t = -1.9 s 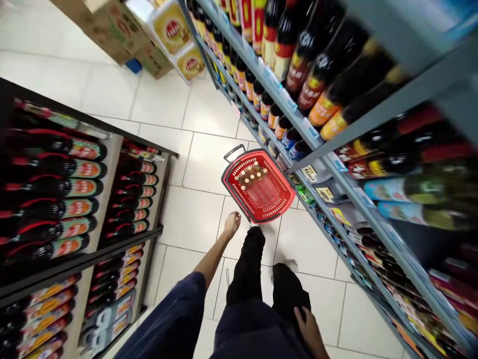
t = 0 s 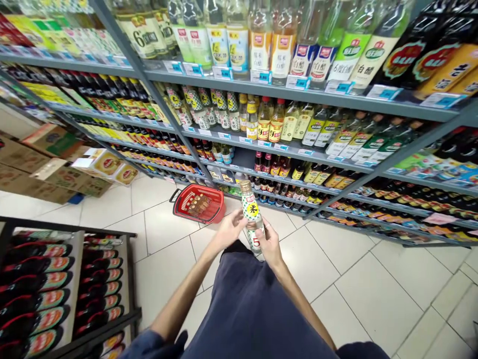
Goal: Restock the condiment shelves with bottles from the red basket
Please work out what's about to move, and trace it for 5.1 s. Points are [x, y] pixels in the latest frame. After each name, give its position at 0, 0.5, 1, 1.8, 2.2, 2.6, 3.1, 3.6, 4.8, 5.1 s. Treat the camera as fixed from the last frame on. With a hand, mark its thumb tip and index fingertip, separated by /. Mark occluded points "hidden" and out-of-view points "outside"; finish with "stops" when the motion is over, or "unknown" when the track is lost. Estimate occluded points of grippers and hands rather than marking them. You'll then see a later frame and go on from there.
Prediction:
clear vinegar bottle with green checkered label: [252, 216] [237, 192] [238, 159] [334, 196] [307, 199] [206, 198] [192, 149] [202, 120] [159, 95] [162, 99]
left hand: [252, 218]/[254, 213] [239, 213]/[247, 201] [232, 179]/[250, 176] [327, 220]/[320, 208] [307, 225]/[302, 209] [221, 225]/[234, 206] [200, 170]/[212, 164] [202, 144]/[214, 147] [172, 113]/[166, 104] [176, 113]/[172, 105]
right hand: [256, 229]/[257, 215] [251, 202]/[248, 194] [264, 192]/[260, 192] [344, 204]/[334, 200] [319, 198]/[310, 195] [230, 183]/[233, 178] [201, 137]/[208, 141] [213, 112]/[219, 118] [147, 90]/[154, 86] [149, 92]/[154, 89]

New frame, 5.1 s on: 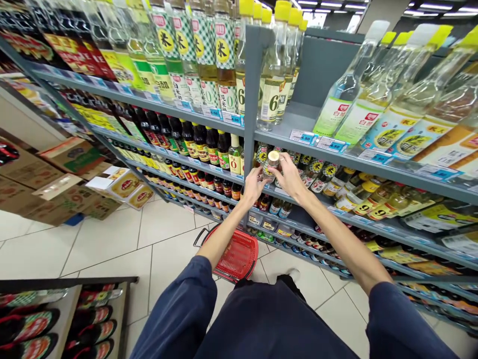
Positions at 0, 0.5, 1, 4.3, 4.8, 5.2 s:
left hand: [271, 179]/[266, 167] [270, 179]/[268, 169] [272, 175]/[268, 169] [221, 258]/[218, 261] [222, 249]/[219, 249] [218, 255]/[217, 254]
right hand: [269, 166]/[269, 159] [273, 166]/[277, 154] [277, 159]/[282, 148] [290, 288]/[292, 295] unknown

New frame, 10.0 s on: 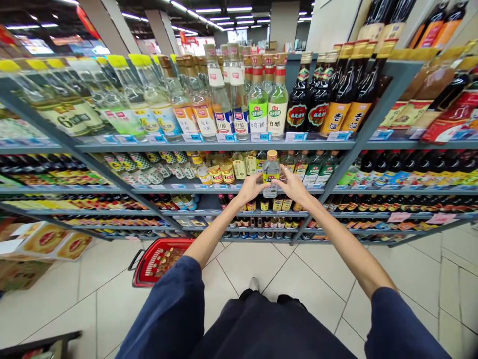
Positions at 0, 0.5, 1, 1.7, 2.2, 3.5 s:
left hand: [273, 185]/[271, 176] [273, 172]/[272, 167] [276, 173]/[274, 173] [276, 171]/[273, 169] stops
right hand: [272, 181]/[275, 164] [274, 172]/[277, 161] [277, 168]/[283, 162] [272, 154]/[275, 159] stops

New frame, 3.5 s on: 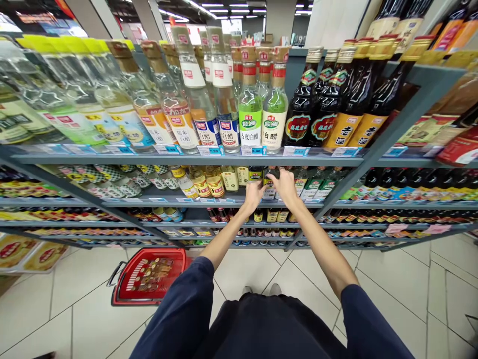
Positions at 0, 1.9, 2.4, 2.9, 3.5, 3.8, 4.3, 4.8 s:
clear vinegar bottle with green checkered label: hidden hidden [119, 287] [118, 289] [21, 291] [65, 300] [207, 271] [164, 246]
left hand: [269, 185]/[268, 182] [131, 337]/[135, 340] [157, 337]/[160, 340] [149, 352]/[160, 353] [5, 316]/[46, 300] [93, 323]/[119, 288] [209, 300]/[211, 267] [174, 269]/[179, 242]
right hand: [268, 172]/[273, 169] [168, 262]/[172, 265] [126, 286]/[127, 283] [123, 288]/[126, 286] [35, 267]/[49, 261] [51, 278]/[75, 266] [210, 267]/[219, 250] [165, 243]/[175, 236]

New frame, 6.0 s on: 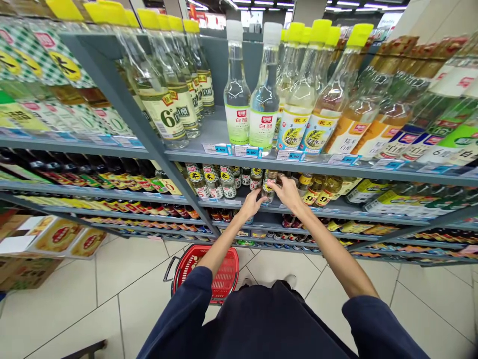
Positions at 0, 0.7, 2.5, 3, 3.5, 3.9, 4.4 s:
clear vinegar bottle with green checkered label: [189, 274] [189, 274] [189, 274] [186, 277] [180, 281] [206, 270] [249, 221]
left hand: [268, 197]/[266, 188] [268, 195]/[267, 187] [200, 278]/[198, 283] [191, 267]/[191, 269] [180, 281]/[177, 281] [190, 269]/[191, 267] [239, 198]/[239, 195]
right hand: [267, 182]/[271, 178] [269, 193]/[273, 191] [261, 285]/[264, 290] unknown

